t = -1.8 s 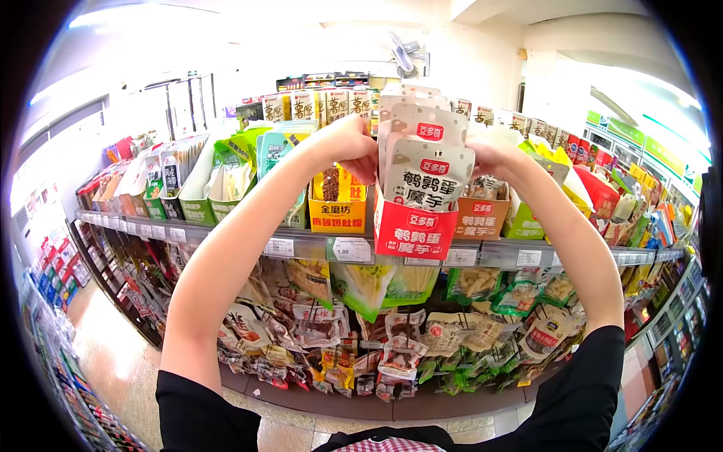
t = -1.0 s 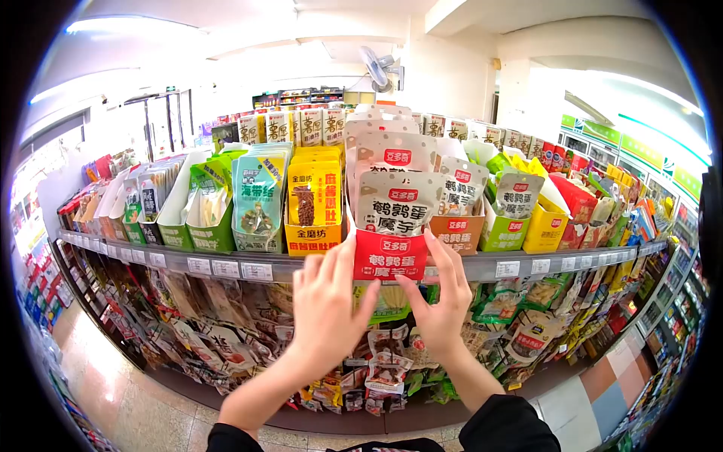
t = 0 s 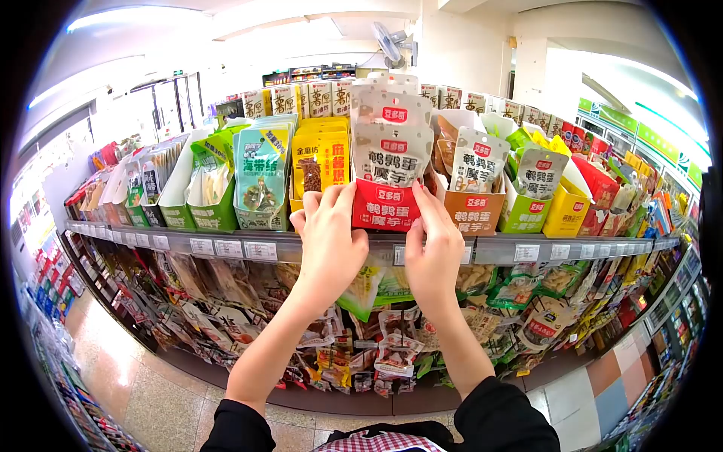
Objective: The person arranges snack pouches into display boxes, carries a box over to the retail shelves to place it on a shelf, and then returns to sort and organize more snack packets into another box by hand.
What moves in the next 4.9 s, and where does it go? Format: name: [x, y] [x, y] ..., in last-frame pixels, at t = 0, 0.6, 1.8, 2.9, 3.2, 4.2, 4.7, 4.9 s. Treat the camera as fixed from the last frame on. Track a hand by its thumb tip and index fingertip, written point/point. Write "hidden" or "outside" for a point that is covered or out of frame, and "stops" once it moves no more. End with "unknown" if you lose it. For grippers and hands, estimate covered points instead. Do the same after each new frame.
brown and white display box: [470, 194] [470, 194] [470, 194] [463, 196] [462, 187] [475, 220] [487, 222] [492, 222]
white and brown snack pouch: [477, 165] [477, 165] [477, 165] [477, 165] [477, 165] [491, 185] [500, 188] [507, 200]
left hand: [348, 233]/[349, 187] [358, 235]/[361, 193] [379, 251]/[381, 203] [428, 296]/[435, 259] [415, 297]/[419, 264] [457, 282]/[432, 219] [461, 276]/[434, 206] [462, 286]/[439, 210]
right hand: [417, 222]/[418, 183] [403, 237]/[415, 193] [401, 256]/[415, 205] [451, 217]/[470, 191] [458, 207]/[481, 181] [476, 254]/[511, 210] [499, 260]/[505, 209] [496, 271]/[512, 210]

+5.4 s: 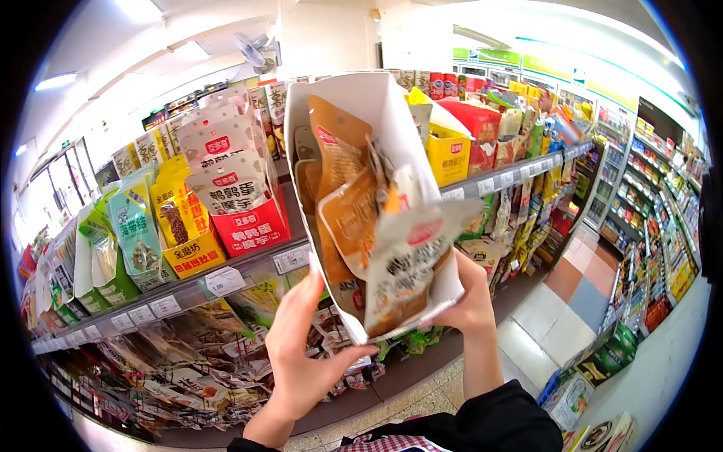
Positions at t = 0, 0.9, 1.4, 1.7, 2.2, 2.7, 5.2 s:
brown and white display box: [367, 209] [564, 327] [630, 384] [634, 417] [645, 415] [643, 419] hidden
white and brown snack pouch: [411, 267] [549, 383] [614, 413] [622, 430] [640, 413] [641, 414] hidden
left hand: [364, 347]/[323, 271] [506, 389]/[524, 348] [582, 417]/[603, 393] [598, 431]/[622, 410] [625, 408]/[645, 399] [628, 409]/[643, 407] unknown
right hand: [412, 328]/[419, 240] [535, 402]/[576, 359] [596, 430]/[628, 412] [601, 444]/[619, 440] [624, 421]/[632, 427] [629, 417]/[635, 426] unknown

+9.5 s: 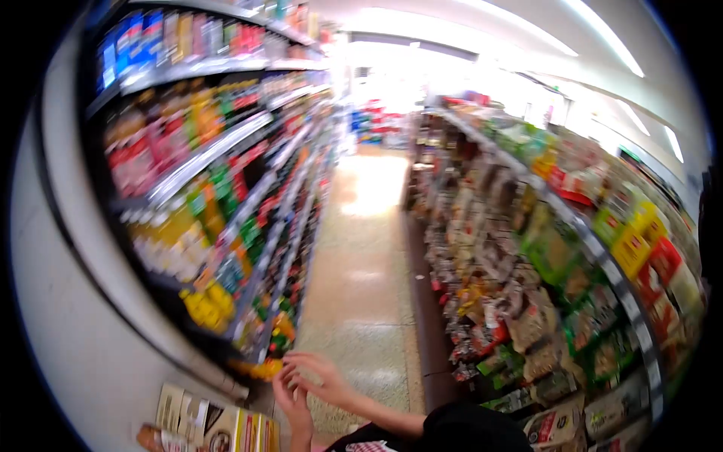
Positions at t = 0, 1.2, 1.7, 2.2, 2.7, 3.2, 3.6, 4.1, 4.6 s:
white and brown snack pouch: hidden [177, 451] [176, 451] [177, 451] [166, 447] [159, 421] [177, 409] [176, 417] [153, 413]
left hand: [303, 381]/[288, 367] outside outside outside outside [147, 426]/[145, 426] outside outside [175, 451]/outside
right hand: [297, 378]/[289, 359] [177, 442]/[169, 439] [167, 441]/[165, 438] [172, 440]/[167, 439] [170, 437]/[149, 425] [171, 419]/[168, 416] [186, 410]/[188, 408] [183, 416]/[182, 403] [161, 433]/[155, 427]

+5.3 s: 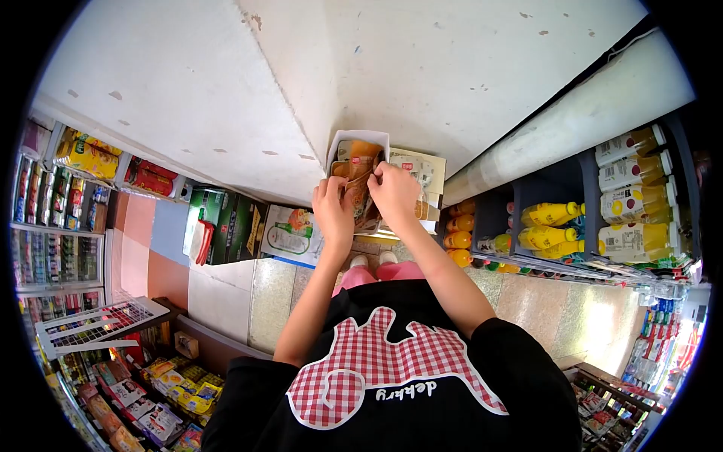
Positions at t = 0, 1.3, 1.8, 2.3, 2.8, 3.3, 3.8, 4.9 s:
white and brown snack pouch: [358, 179] [402, 189] [404, 167] [404, 167] [404, 167] [404, 167] [404, 167] hidden
white and brown snack pouch: hidden [376, 188] [377, 190] [365, 184] [378, 182] [438, 170] [458, 176] [406, 167]
left hand: [348, 192]/[343, 184] [353, 190]/[346, 184] [353, 193]/[349, 187] [350, 201]/[349, 198] [351, 204]/[352, 200] [334, 204]/[337, 197] [337, 208]/[335, 195] [345, 209]/[332, 188]
right hand: [373, 177]/[379, 177] [417, 168]/[417, 169] [380, 184]/[386, 189] [350, 187]/[372, 196] [372, 182]/[386, 184] [453, 165]/[453, 170] [467, 164]/[459, 164] [415, 155]/[424, 142]

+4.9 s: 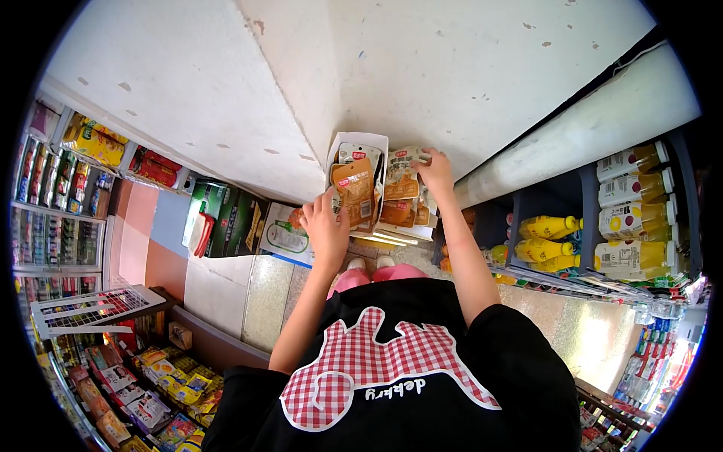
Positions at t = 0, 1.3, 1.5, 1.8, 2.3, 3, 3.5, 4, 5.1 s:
white and brown snack pouch: [356, 190] [359, 190] [359, 190] [362, 188] [376, 179] [446, 168] [419, 153] [396, 141] [404, 148]
white and brown snack pouch: [359, 155] [359, 155] [359, 155] [359, 155] [359, 155] [359, 155] [367, 177] stops
left hand: [342, 210]/[331, 189] [349, 184]/[342, 176] [349, 183]/[343, 176] [349, 184]/[348, 175] [355, 176]/[355, 169] [377, 185]/[374, 170] [353, 211]/[353, 201] [354, 211]/[354, 201] [345, 194]/[344, 188]
right hand: [415, 162]/[426, 149] [370, 188]/[369, 173] [370, 189]/[368, 170] [371, 188]/[369, 167] [393, 175]/[402, 150] [457, 157]/[461, 154] [421, 135]/[423, 133] [400, 135]/[400, 126] [387, 197]/[386, 188]

